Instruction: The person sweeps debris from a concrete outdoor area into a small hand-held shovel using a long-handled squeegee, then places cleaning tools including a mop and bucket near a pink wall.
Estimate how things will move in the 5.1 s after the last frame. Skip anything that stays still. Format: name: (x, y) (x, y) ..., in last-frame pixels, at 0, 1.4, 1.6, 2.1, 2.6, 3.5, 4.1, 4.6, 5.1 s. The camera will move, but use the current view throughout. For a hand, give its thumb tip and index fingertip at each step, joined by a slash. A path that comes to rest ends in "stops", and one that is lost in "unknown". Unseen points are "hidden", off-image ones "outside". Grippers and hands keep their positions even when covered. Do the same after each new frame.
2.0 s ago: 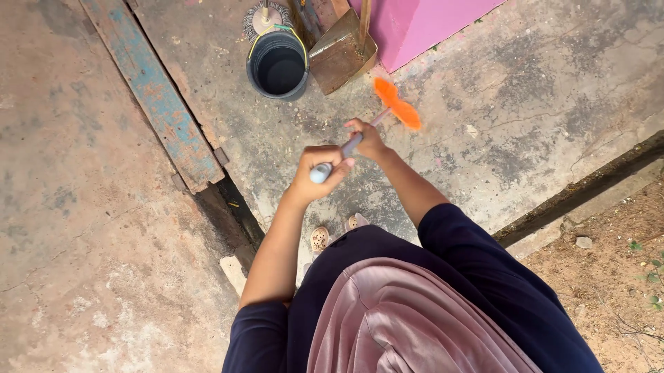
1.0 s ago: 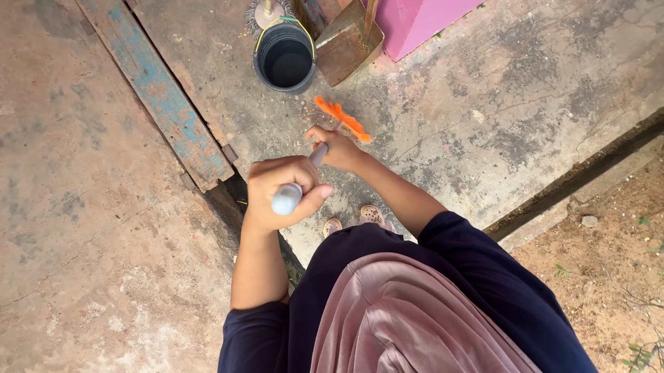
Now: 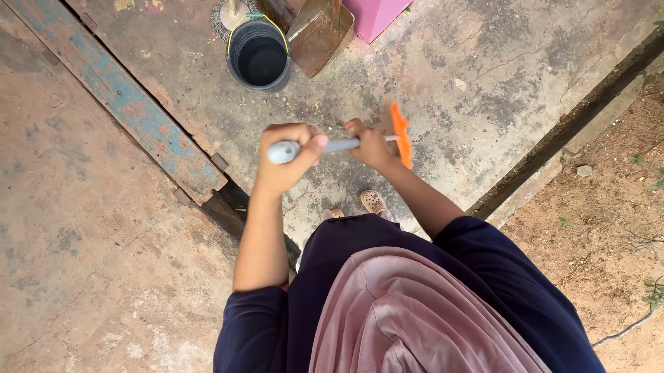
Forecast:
orange broom with grey handle: (345, 144) (273, 167) (281, 158) (258, 181) (247, 222) (330, 169) (290, 194) (265, 169) (358, 49)
left hand: (323, 139)/(304, 158) (271, 210)/(262, 227) (293, 174)/(286, 193) (278, 202)/(279, 220) (286, 250)/(274, 269) (318, 195)/(307, 214) (263, 237)/(248, 256) (262, 209)/(244, 189) (377, 1)/outside
right hand: (352, 145)/(348, 129) (277, 158)/(263, 145) (276, 153)/(267, 142) (252, 179)/(259, 172) (251, 218)/(259, 210) (323, 153)/(337, 157) (289, 174)/(305, 175) (271, 163)/(276, 159) (348, 95)/(341, 86)

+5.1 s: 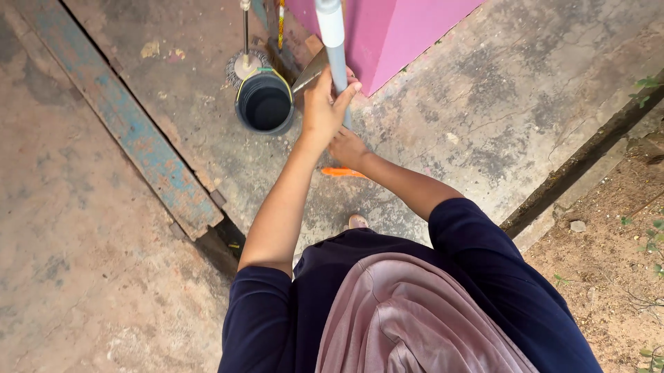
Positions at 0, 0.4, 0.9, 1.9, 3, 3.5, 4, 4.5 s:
orange broom with grey handle: (345, 116) (403, 62) (419, 32) (434, 28) (397, 70) (345, 142) (317, 155) (306, 166)
rusty dustpan with wooden handle: (309, 75) (309, 75) (331, 77) (333, 84) (313, 194) (289, 266) (292, 278) (295, 273)
left hand: (357, 86)/(348, 72) (355, 45)/(343, 30) (342, 32)/(340, 3) (344, 16)/(347, 19) (254, 198)/(251, 206) (238, 321)/(241, 329) (255, 344)/(259, 351) (264, 325)/(257, 334)
right hand: (338, 151)/(332, 142) (393, 84)/(396, 82) (398, 49)/(399, 47) (410, 45)/(413, 45) (389, 95)/(387, 92) (334, 164)/(331, 159) (305, 174)/(301, 166) (294, 183)/(290, 176)

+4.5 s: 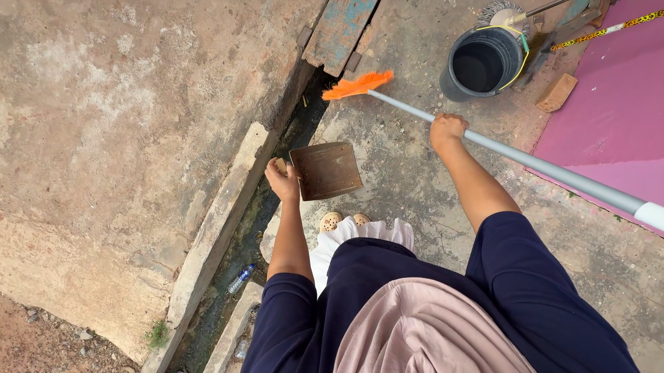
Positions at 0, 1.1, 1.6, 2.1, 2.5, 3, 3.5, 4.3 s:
orange broom with grey handle: (467, 134) (430, 137) (427, 132) (391, 163) (427, 167) (368, 171) (418, 193) (412, 208)
rusty dustpan with wooden handle: (323, 171) (267, 93) (277, 80) (290, 77) stops
left hand: (288, 163)/(276, 160) (231, 84)/(226, 77) (247, 65)/(243, 59) (266, 51)/(263, 46) (273, 50)/(271, 44) stops
right hand: (441, 129)/(446, 122) (430, 147)/(430, 135) (429, 145)/(430, 131) (390, 171)/(394, 155) (423, 178)/(431, 163) (364, 176)/(371, 163) (413, 196)/(427, 189) (406, 215)/(417, 209)

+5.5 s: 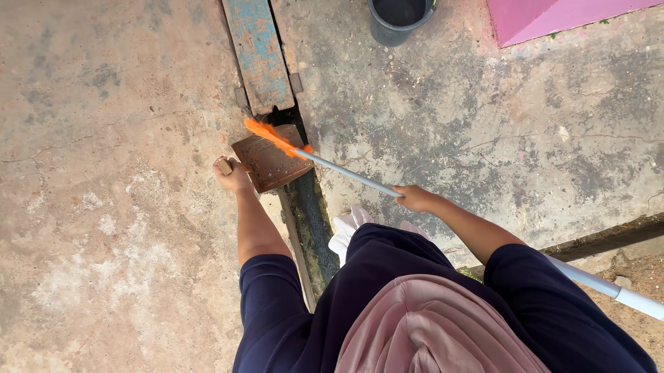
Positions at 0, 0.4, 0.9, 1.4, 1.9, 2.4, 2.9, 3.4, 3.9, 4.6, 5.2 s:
orange broom with grey handle: (394, 193) (482, 176) (416, 220) (431, 219) (429, 198) (553, 119) outside outside outside outside outside
rusty dustpan with wooden handle: (270, 159) (271, 174) (282, 195) (284, 191) (264, 192) (291, 150) (377, 95) (457, 49) (488, 13) outside outside
left hand: (231, 159)/(225, 158) (226, 189)/(218, 187) (243, 200)/(238, 199) (243, 201)/(236, 198) (193, 229)/(188, 229) (225, 169)/(216, 168) (372, 22)/(366, 13) outside outside outside outside
right hand: (397, 200)/(393, 186) (484, 189)/(487, 174) (418, 227)/(413, 212) (432, 227)/(427, 210) (434, 208)/(424, 192) (550, 130)/(540, 125) outside outside outside outside outside

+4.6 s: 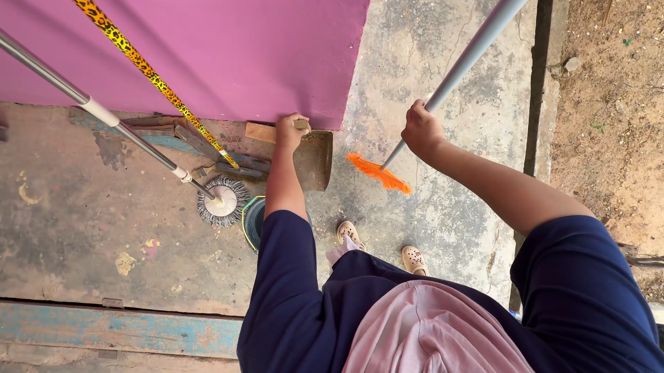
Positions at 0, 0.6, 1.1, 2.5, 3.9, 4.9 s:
orange broom with grey handle: (427, 109) (416, 110) (414, 115) (278, 116) (276, 107) (276, 107)
rusty dustpan with wooden handle: (311, 157) (308, 156) (312, 157) (299, 150) stops
round spin mop with metal handle: (166, 163) (166, 163) (166, 163) (166, 163) (166, 163) (48, 284)
left hand: (309, 129)/(308, 120) (297, 127)/(298, 117) (294, 118)/(299, 105) (237, 318)/(225, 319) (170, 317)/(163, 314) (158, 265)/(130, 255)
right hand: (419, 134)/(425, 127) (407, 136)/(413, 132) (405, 140)/(411, 135) (277, 103)/(275, 96) (96, 120)/(125, 80) (17, 300)/(40, 282)

